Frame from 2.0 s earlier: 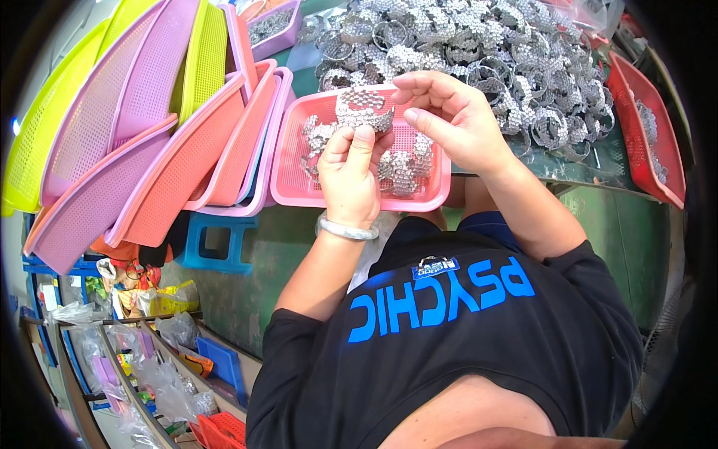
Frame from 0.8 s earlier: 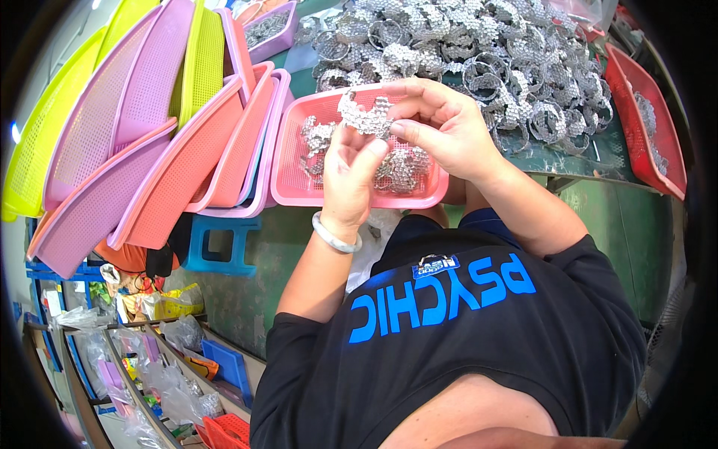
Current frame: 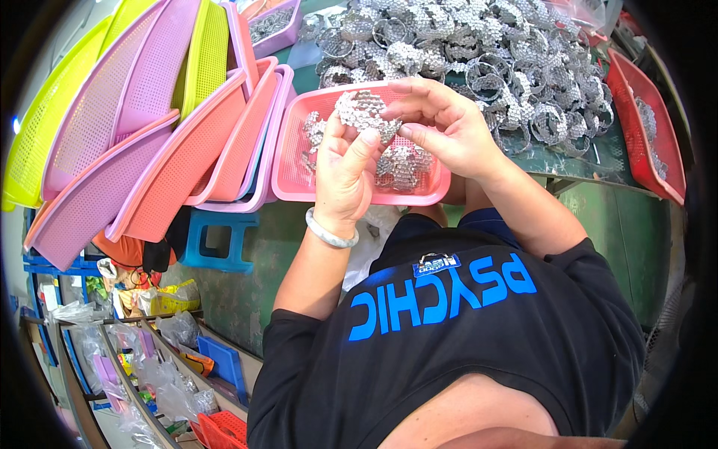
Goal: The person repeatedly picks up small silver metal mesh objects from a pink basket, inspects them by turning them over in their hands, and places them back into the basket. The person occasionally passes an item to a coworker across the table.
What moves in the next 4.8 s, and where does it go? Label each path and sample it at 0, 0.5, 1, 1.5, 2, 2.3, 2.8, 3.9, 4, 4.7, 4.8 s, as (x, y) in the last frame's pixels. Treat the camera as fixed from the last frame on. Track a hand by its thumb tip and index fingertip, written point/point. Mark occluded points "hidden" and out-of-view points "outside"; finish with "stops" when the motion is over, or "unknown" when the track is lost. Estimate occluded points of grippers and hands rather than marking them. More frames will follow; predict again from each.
left hand: (368, 131)/(362, 95) (366, 128)/(361, 104) (369, 126)/(361, 105) (376, 129)/(363, 101) (386, 139)/(343, 91) (387, 143)/(340, 89) (388, 145)/(334, 90) (387, 148)/(335, 94) (387, 148)/(335, 94) (363, 139)/(353, 102) (364, 137)/(354, 102)
right hand: (408, 129)/(390, 88) (399, 124)/(385, 82) (396, 119)/(378, 75) (395, 125)/(373, 81) (396, 125)/(375, 78) (396, 127)/(375, 78) (395, 129)/(375, 81) (392, 138)/(364, 95) (392, 138)/(364, 95) (393, 132)/(369, 92) (392, 131)/(369, 93)

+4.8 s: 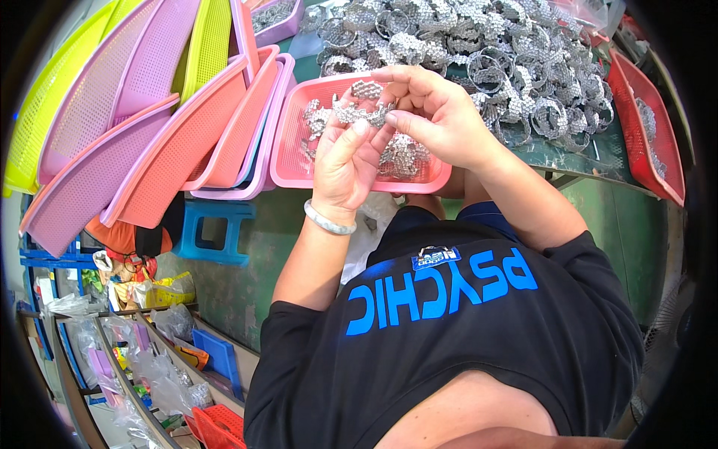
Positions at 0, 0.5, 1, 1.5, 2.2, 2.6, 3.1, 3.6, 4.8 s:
silver metal link watch band: (362, 107) (364, 107) (363, 108) (372, 104) (370, 97) (373, 99) (379, 105) (384, 107) (390, 111)
left hand: (366, 123)/(356, 89) (366, 120)/(361, 90) (386, 125)/(323, 75) (386, 127)/(319, 71) (390, 114)/(307, 65) (397, 119)/(303, 67) (395, 125)/(316, 73) (385, 126)/(344, 90) (404, 141)/(333, 85)
right hand: (395, 117)/(372, 78) (393, 111)/(378, 77) (395, 105)/(381, 69) (397, 103)/(384, 72) (407, 91)/(392, 78) (408, 92)/(393, 81) (406, 92)/(392, 78) (405, 96)/(391, 77) (395, 98)/(375, 95)

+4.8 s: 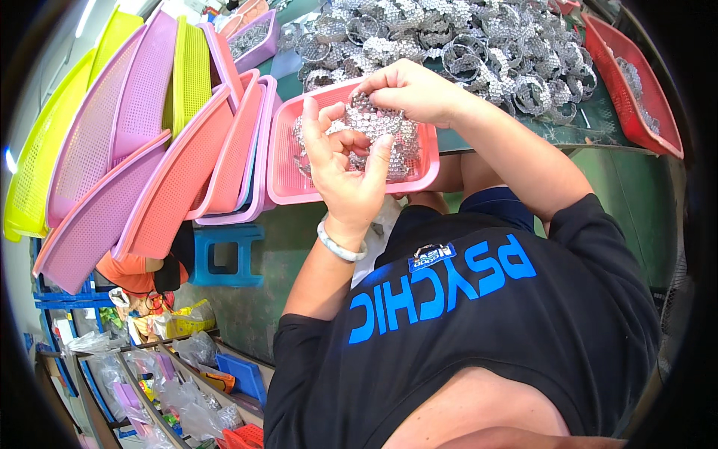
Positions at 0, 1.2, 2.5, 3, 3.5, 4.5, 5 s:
silver metal link watch band: (371, 117) (366, 123) (349, 116) (347, 116) (344, 115) (336, 109) (342, 112)
left hand: (387, 143)/(310, 101) (394, 149)/(308, 112) (373, 139)/(292, 112) (370, 136)/(300, 108) (367, 137)/(315, 109) (309, 129)/(337, 118) (321, 133)/(358, 121)
right hand: (374, 102)/(355, 103) (360, 109)/(345, 109) (366, 68)/(340, 78) (365, 95)/(340, 84) (374, 126)/(333, 81) (372, 104)/(346, 85) (366, 95)/(346, 81)

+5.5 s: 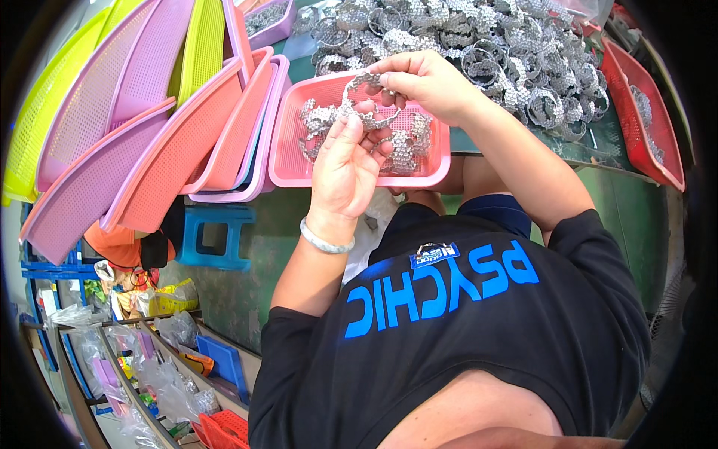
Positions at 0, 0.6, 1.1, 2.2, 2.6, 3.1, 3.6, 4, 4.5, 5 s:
silver metal link watch band: (369, 101) (349, 101) (349, 104) (348, 112) (351, 114) (350, 118) (349, 116) (355, 117) stops
left hand: (345, 120)/(367, 106) (364, 124)/(367, 113) (380, 129)/(378, 114) (368, 132)/(370, 122) (355, 133)/(351, 110) (348, 134)/(344, 113) (345, 136)/(342, 119) (332, 129)/(338, 114) (321, 127)/(331, 110) (320, 127)/(333, 111)
right hand: (381, 81)/(363, 75) (382, 105)/(368, 98) (381, 120)/(373, 110) (377, 119)/(365, 110) (380, 123)/(371, 117) (378, 121)/(365, 107) (381, 125)/(365, 104) (387, 127)/(369, 101) stops

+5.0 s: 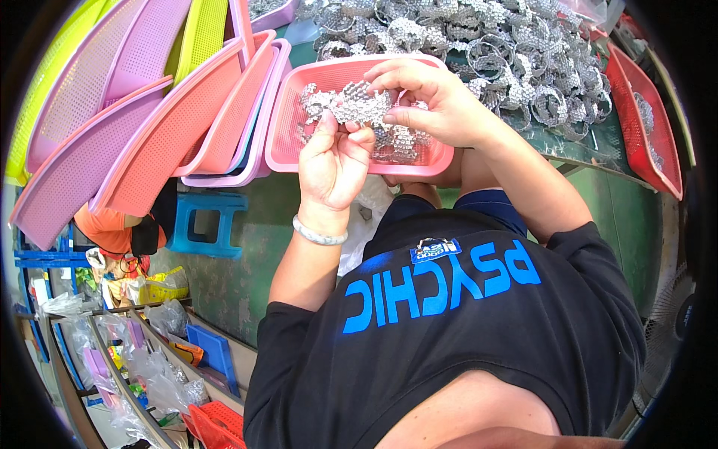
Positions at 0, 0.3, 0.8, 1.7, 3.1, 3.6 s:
silver metal link watch band: (358, 106) (362, 100) (350, 106) (310, 157) (205, 262) (192, 251)
left hand: (321, 110)/(335, 94) (330, 115)/(354, 94) (351, 126)/(347, 96) (317, 181)/(312, 166) (226, 269)/(216, 267) (195, 252)/(191, 250)
right hand: (390, 118)/(375, 92) (392, 117)/(373, 91) (386, 117)/(367, 98) (362, 167)/(338, 144) (352, 230)/(329, 227) (379, 238)/(363, 230)

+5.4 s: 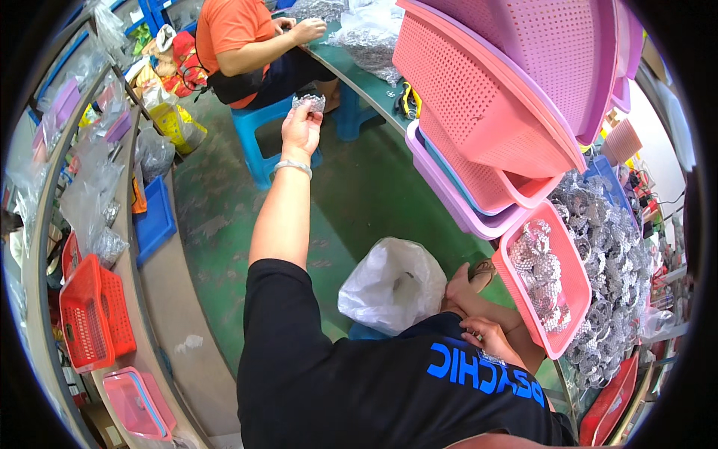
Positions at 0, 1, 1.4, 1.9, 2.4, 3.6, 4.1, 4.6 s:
silver metal link watch band: (309, 104) (321, 85) (323, 57) (324, 32) (316, 6) stops
left hand: (306, 102)/(306, 100) (305, 84)/(312, 83) (303, 65)/(311, 60) (304, 43)/(311, 41) (316, 62)/(320, 62) (332, 92)/(337, 94) (338, 110)/(343, 114) (337, 266)/(338, 265)

